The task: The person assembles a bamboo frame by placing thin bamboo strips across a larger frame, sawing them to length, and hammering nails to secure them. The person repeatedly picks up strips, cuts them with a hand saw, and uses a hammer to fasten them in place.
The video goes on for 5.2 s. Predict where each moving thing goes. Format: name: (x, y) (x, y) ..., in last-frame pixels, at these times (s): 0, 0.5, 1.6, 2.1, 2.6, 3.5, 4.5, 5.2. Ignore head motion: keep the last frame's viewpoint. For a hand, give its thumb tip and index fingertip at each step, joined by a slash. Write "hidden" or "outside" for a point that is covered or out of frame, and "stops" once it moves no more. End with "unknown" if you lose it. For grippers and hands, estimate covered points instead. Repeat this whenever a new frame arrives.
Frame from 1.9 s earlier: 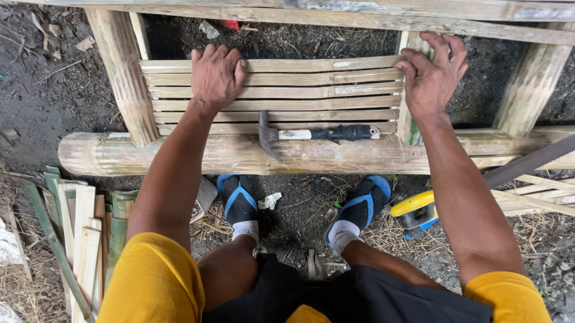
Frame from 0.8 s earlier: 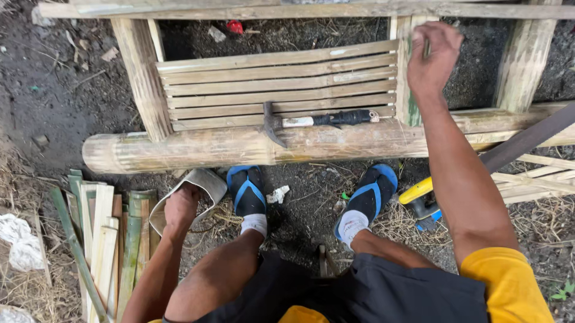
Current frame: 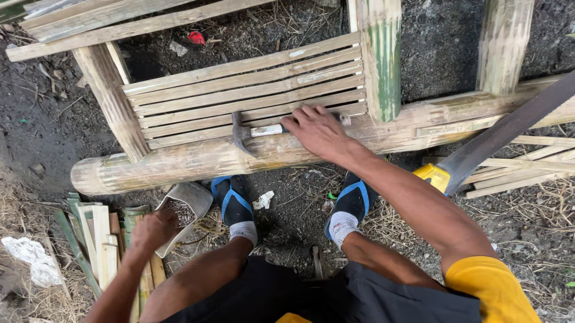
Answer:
claw hammer with black grip: (273, 129) (395, 81) (390, 63) (406, 94) (384, 54) (253, 84) (158, 109) (181, 103)
short pale bamboo slat: (243, 65) (233, 69) (232, 77) (237, 73) (241, 63) (241, 63) (231, 68) (246, 63)
left hand: (172, 215)/(177, 216) (323, 33)/(323, 28) (324, 28)/(331, 15) (323, 29)/outside (193, 192)/(190, 194) (174, 215)/(170, 218) (118, 104)/(111, 102) (182, 79)/(179, 85)
right hand: (301, 132)/(286, 115) (396, 104)/(400, 87) (393, 77)/(399, 69) (394, 88)/(402, 73) (383, 71)/(391, 67) (252, 103)/(254, 107) (155, 121)/(158, 115) (179, 98)/(186, 88)

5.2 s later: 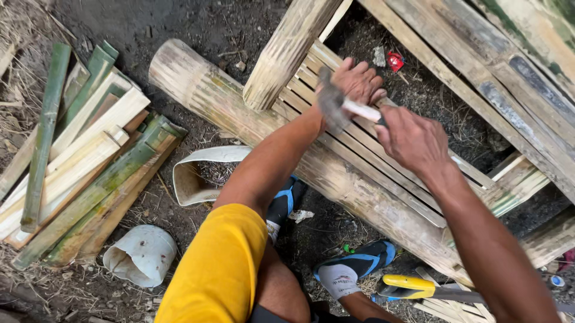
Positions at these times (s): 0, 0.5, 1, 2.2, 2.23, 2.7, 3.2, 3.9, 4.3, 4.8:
claw hammer with black grip: (366, 112) (355, 99) (363, 85) (338, 164) (336, 162) (322, 155) (316, 153) (333, 155) stops
short pale bamboo slat: (400, 112) (391, 103) (406, 122) (391, 99) stops
greyish thin bamboo strip: hidden hidden hidden hidden hidden (514, 109) (519, 104) (515, 112) (439, 141) (407, 102)
left hand: (383, 92)/(369, 89) (377, 95)/(369, 86) (374, 95)/(374, 83) (444, 110)/(461, 104) (451, 111)/(469, 105) (466, 115)/(481, 101) (486, 82)/(506, 75) (489, 95)/(493, 99) (437, 136)/(470, 138) (433, 134)/(462, 126)
right hand: (384, 118)/(393, 115) (374, 109)/(381, 103) (367, 108)/(371, 88) (389, 200)/(397, 186) (388, 199)/(397, 185) (394, 200)/(404, 191) (394, 199)/(399, 191) (470, 197)/(462, 184) (513, 217)/(507, 215) (520, 202)/(511, 201)

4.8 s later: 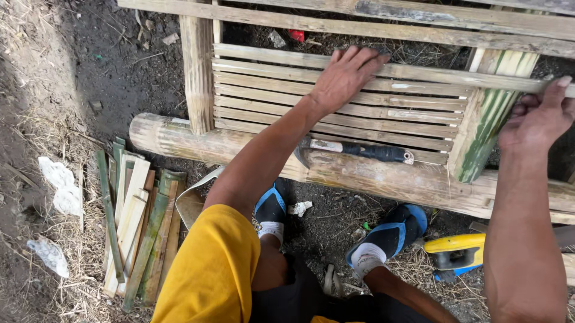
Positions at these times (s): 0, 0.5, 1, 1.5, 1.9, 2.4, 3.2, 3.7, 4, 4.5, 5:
hand saw with yellow handle: (476, 244) (476, 244) (476, 244) (553, 235) (557, 244) outside (533, 247) (500, 269) (570, 220) (543, 212) (490, 239)
greyish thin bamboo strip: (346, 66) (355, 66) (357, 71) (353, 69) (349, 66) (400, 125) (429, 134) (421, 128) (427, 120) (412, 125) (414, 127)
left hand: (371, 79)/(386, 55) (402, 88)/(411, 58) (477, 95)/(467, 76) (476, 90)/(463, 73) (471, 89)/(456, 72) (536, 198)/(501, 191) (558, 200)/(507, 191) (548, 195)/(505, 183) (543, 199)/(526, 178) (534, 195)/(516, 179) (533, 195)/(514, 177)
right hand: (566, 81)/(556, 87) (561, 85)/(556, 88) (549, 131)/(552, 126) (426, 256)/(453, 252) (434, 261)/(448, 262) outside (472, 311)/(481, 306) outside (488, 282)/(491, 280) (471, 279)/(472, 279) (436, 310)/(443, 310)

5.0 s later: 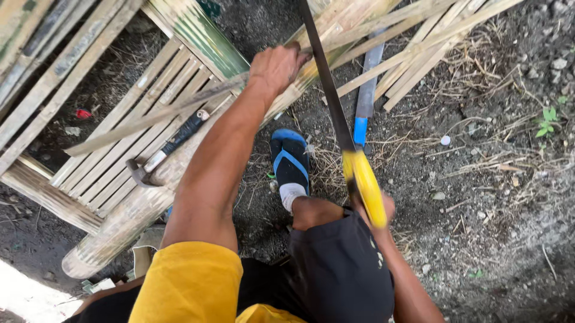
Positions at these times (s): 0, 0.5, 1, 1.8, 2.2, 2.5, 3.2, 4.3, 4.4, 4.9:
claw hammer with black grip: (159, 157) (159, 157) (159, 157) (159, 157) (159, 157) (159, 157) (159, 157) (122, 170) (131, 165) (190, 47)
hand saw with yellow handle: (334, 108) (322, 65) (322, 62) (368, 53) (302, 19) (301, 33) stops
greyish thin bamboo strip: (180, 107) (181, 107) (176, 104) (110, 117) (118, 111) (118, 111) (127, 108) (110, 115) (110, 115) (121, 114)
left hand: (306, 55)/(291, 55) (308, 57)/(296, 56) (309, 51)/(296, 55) (178, 59)/(168, 30) (100, 126)/(85, 109) (80, 132)/(80, 130) (102, 201)/(84, 192) (146, 255)/(147, 258) (121, 218)/(125, 219) (172, 27)/(167, 23)
right hand: (356, 194)/(361, 189) (343, 157)/(342, 155) (340, 151)/(343, 151) (325, 169)/(335, 164) (285, 115)/(294, 83) (187, 19)/outside (187, 32)/(181, 24) (188, 159)/(178, 141) (194, 150)/(193, 135) (243, 69)/(247, 58)

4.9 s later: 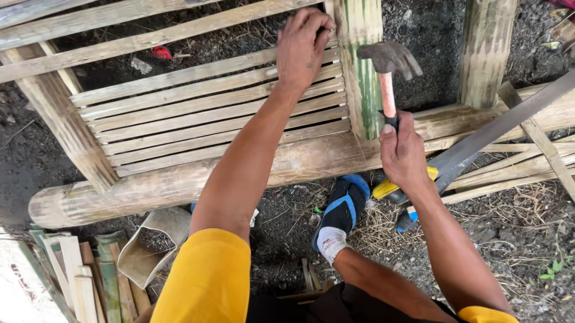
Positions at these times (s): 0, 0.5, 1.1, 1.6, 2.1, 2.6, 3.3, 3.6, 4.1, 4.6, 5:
claw hammer with black grip: (388, 97) (366, 82) (423, 130) (393, 125) (374, 72) (347, 70) (283, 91) (191, 123) (126, 123) (121, 122) (132, 107)
greyish thin bamboo strip: (205, 71) (207, 72) (210, 74) (211, 73) (213, 71) (208, 60) (208, 60) (208, 60) (190, 80) (158, 92) (123, 104)
left hand: (329, 33)/(329, 27) (334, 39)/(329, 32) (305, 52)/(303, 39) (306, 49)/(303, 42) (297, 55)/(300, 36) (175, 245)/(171, 232) (167, 237)/(164, 233) (128, 241)/(125, 236) (70, 116)/(63, 113) (78, 115)/(72, 112) (86, 117)/(73, 104)
right hand: (385, 124)/(391, 114) (373, 106)/(384, 96) (405, 143)/(402, 135) (378, 115)/(384, 98) (371, 99)/(380, 96) (351, 96)/(361, 90) (288, 116)/(299, 115) (191, 150)/(199, 147) (116, 152)/(125, 144) (110, 147)/(110, 140) (118, 140)/(122, 134)

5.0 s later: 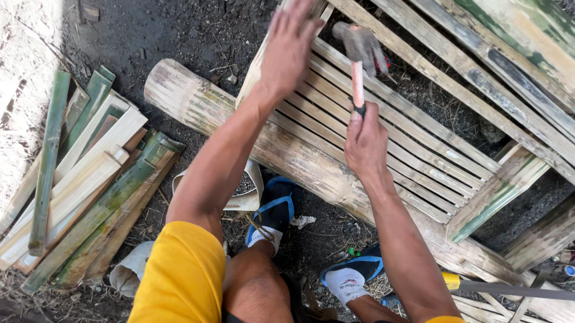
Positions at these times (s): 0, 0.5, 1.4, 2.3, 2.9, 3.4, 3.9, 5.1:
claw hammer with black grip: (358, 88) (363, 109) (357, 87) (379, 184) stops
hand saw with yellow handle: (499, 289) (499, 289) (499, 289) (499, 289) (499, 289) (499, 289) (499, 289) outside
greyish thin bamboo strip: (406, 107) (407, 113) (399, 106) (356, 83) stops
long weathered bamboo strip: (458, 94) (458, 94) (458, 94) (451, 119) (438, 128) (458, 143) (475, 161) (472, 154)
left hand: (313, 52)/(323, 37) (367, 78)/(358, 74) (360, 79)/(358, 71) (439, 107)/(454, 104) (447, 133)/(468, 119) (455, 140)/(471, 124) (490, 179)/(498, 162) (483, 167)/(481, 153)
right hand: (355, 114)/(355, 109) (355, 119)/(355, 108) (364, 118)/(371, 108) (486, 197)/(483, 186) (534, 199)/(521, 198) (535, 195)/(533, 195) (522, 206)/(519, 205) (378, 296)/(383, 295)

